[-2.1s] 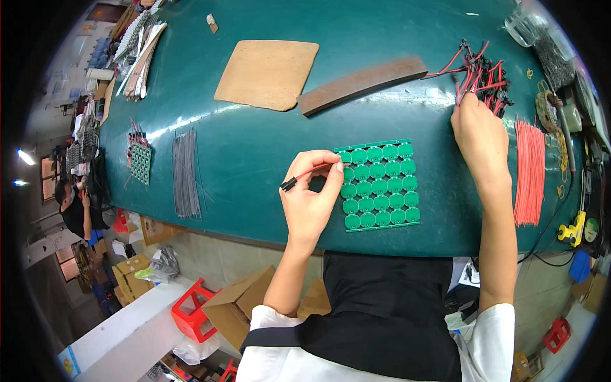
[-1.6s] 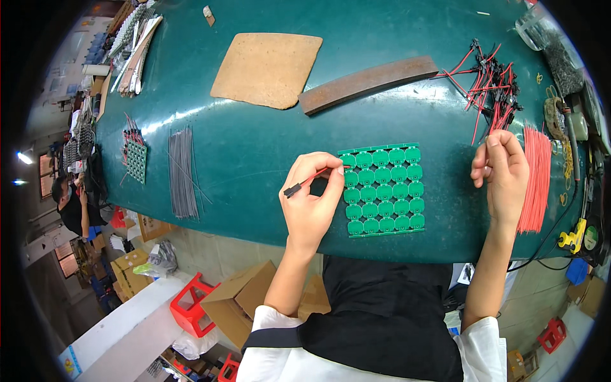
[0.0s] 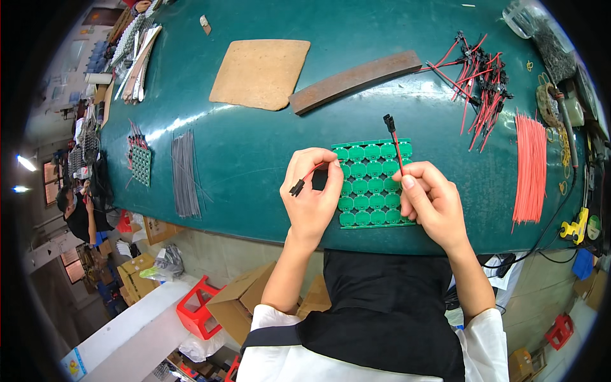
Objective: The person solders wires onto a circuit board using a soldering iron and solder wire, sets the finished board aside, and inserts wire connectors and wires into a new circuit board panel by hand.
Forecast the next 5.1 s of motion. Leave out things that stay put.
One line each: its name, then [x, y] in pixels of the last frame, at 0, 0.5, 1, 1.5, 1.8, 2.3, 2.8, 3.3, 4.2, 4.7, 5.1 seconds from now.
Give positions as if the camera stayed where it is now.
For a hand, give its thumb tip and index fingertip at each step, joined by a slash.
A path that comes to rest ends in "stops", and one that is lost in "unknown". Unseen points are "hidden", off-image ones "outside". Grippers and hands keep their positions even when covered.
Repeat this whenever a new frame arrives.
red-black wire with black connector: [311, 173] [316, 174] [319, 174] [325, 127] stops
red-black wire with black connector: [396, 146] [397, 145] [396, 146] [372, 160] [334, 179] [331, 169] [342, 172] [337, 128] stops
red-black wire with black connector: hidden hidden hidden hidden hidden hidden [487, 123] [468, 144] [358, 167] [367, 158] [372, 123]
red-black wire with black connector: hidden hidden hidden hidden hidden hidden hidden hidden [466, 142] [492, 145] [425, 166]
left hand: [334, 161]/[331, 156] [335, 164]/[335, 157] [338, 162]/[339, 152] [351, 169]/[335, 157] [367, 187]/[362, 175] [349, 159]/[348, 155] [352, 158]/[349, 157] [358, 159]/[345, 148] [367, 158]/[362, 153] [368, 155]/[365, 153] [370, 154]/[358, 144]
right hand: [404, 179]/[397, 180] [404, 179]/[396, 180] [404, 179]/[396, 179] [407, 186]/[406, 180] [401, 186]/[403, 171] [469, 120]/[483, 125] [475, 145]/[482, 151] [438, 192]/[440, 190] [472, 171]/[483, 177] [474, 174]/[477, 175] [443, 192]/[440, 181]

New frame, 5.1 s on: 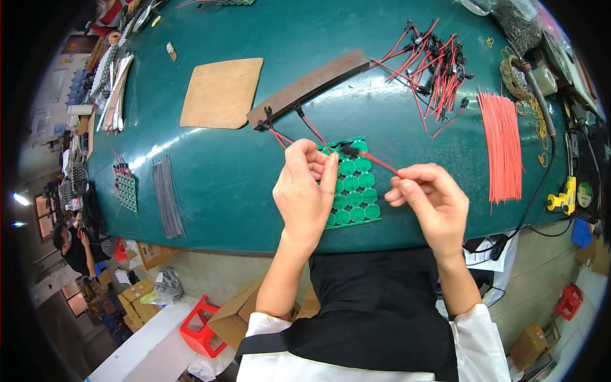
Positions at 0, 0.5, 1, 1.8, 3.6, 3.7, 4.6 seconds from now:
red-black wire with black connector: [374, 160] [313, 164] [319, 161] [322, 127] stops
red-black wire with black connector: hidden hidden hidden [402, 123] [344, 156] [343, 156] [345, 128]
left hand: [330, 156]/[316, 149] [345, 164]/[335, 150] [336, 157]/[332, 148] [345, 153]/[330, 142] [358, 150]/[349, 145] [358, 149]/[347, 145] [362, 146]/[346, 135]
right hand: [404, 184]/[400, 173] [401, 132]/[417, 118] [434, 109]/[445, 108] [420, 166]/[415, 158] [410, 161]/[412, 156] unknown

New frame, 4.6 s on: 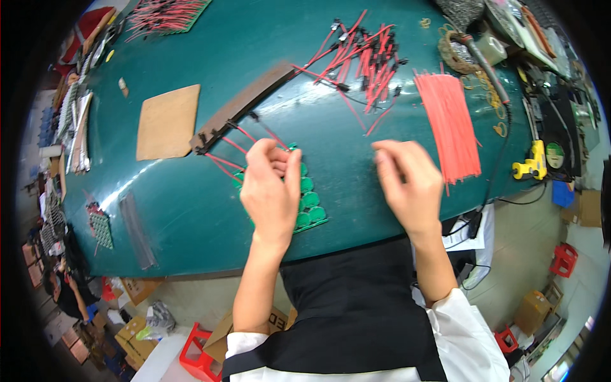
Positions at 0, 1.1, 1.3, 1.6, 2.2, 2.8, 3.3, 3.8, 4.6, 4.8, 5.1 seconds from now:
bunch of thin black wires: hidden [136, 230] [139, 232] [142, 235] [180, 224] [192, 206] [198, 207] [231, 152] [210, 216] [231, 178] [213, 161]
bunch of thin red wires: hidden [463, 120] [466, 120] [472, 127] [399, 165] [297, 156] [252, 156] [301, 144] [300, 128] [306, 126] [299, 130]
left hand: [297, 153]/[277, 146] [145, 234]/[141, 240] [143, 234]/[142, 239] [139, 236]/[143, 238] [197, 213]/[191, 205] [239, 202]/[232, 197] [240, 202]/[231, 197] [244, 200]/[235, 190] [251, 197]/[243, 193] [253, 194]/[244, 187] [253, 194]/[236, 182]
right hand: [383, 157]/[385, 150] [463, 131]/[471, 135] [469, 131]/[474, 132] [477, 136]/[476, 138] [354, 164]/[353, 158] [260, 189]/[258, 181] [252, 194]/[245, 182] [270, 182]/[270, 173] [276, 178]/[270, 166] [280, 174]/[279, 165] [278, 175]/[277, 165]

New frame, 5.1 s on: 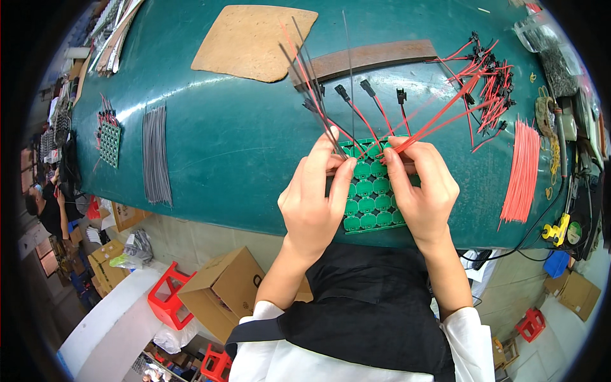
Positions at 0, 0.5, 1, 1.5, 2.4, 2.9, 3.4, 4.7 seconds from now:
bunch of thin black wires: [316, 103] [300, 144] [320, 138] [336, 142] [325, 151] [371, 125] [362, 142] hidden
bunch of thin red wires: [434, 120] [429, 108] [424, 95] [459, 107] [455, 119] [463, 122] [460, 110] hidden
left hand: [348, 160]/[339, 139] [363, 159]/[355, 155] [365, 157]/[357, 151] [363, 157]/[355, 150] [380, 157]/[373, 148] [383, 154]/[377, 143] [397, 156]/[390, 150] [403, 171]/[412, 149]

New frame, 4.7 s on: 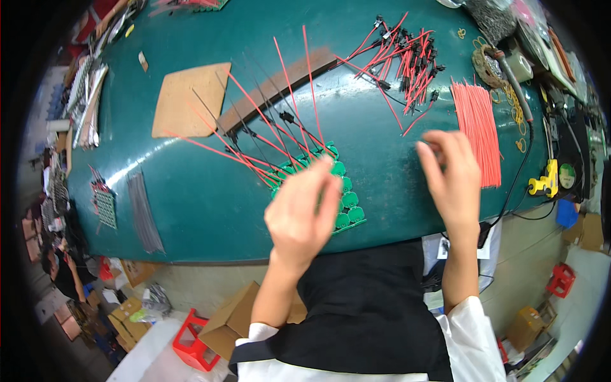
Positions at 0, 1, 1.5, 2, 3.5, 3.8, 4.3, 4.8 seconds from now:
red-black wire with black connector: hidden [298, 218] [291, 214] [305, 185] hidden hidden hidden hidden
left hand: [332, 178]/[326, 157] [319, 209]/[331, 197] [309, 211]/[328, 191] [326, 183]/[320, 176] [350, 161]/[334, 148] [347, 156]/[328, 141] [348, 157]/[329, 144] [350, 157]/[331, 145]
right hand: [427, 145]/[434, 140] [351, 233]/[357, 219] [339, 223]/[341, 213] [372, 108]/[381, 98] [370, 107]/[395, 93] [369, 100]/[393, 90] [370, 103]/[393, 96] [369, 104]/[392, 98]

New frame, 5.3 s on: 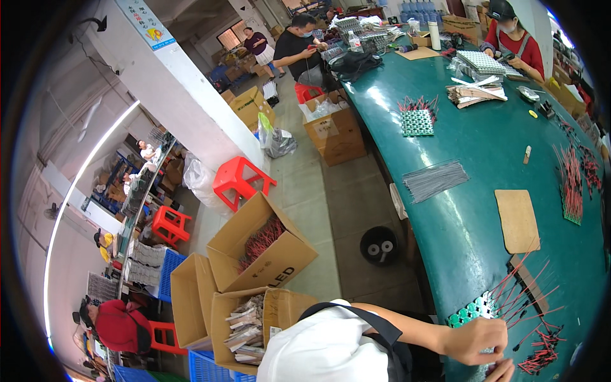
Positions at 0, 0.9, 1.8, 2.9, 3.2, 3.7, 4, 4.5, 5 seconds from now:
red-black wire with black connector: hidden hidden hidden hidden hidden hidden [514, 378] [491, 350] [489, 348]
left hand: [498, 357]/[495, 350] [488, 375]/[487, 371] outside [460, 370]/[463, 370] [458, 366]/[461, 368] [460, 369]/[470, 369] [466, 375]/[475, 371] [495, 360]/[494, 364] [490, 358]/[493, 360]
right hand: [507, 359]/[502, 361] [481, 362]/[481, 358] [463, 375]/[470, 363] [503, 366]/[522, 361] [504, 367]/[512, 364] outside/[509, 376] outside outside [477, 368]/[489, 363]

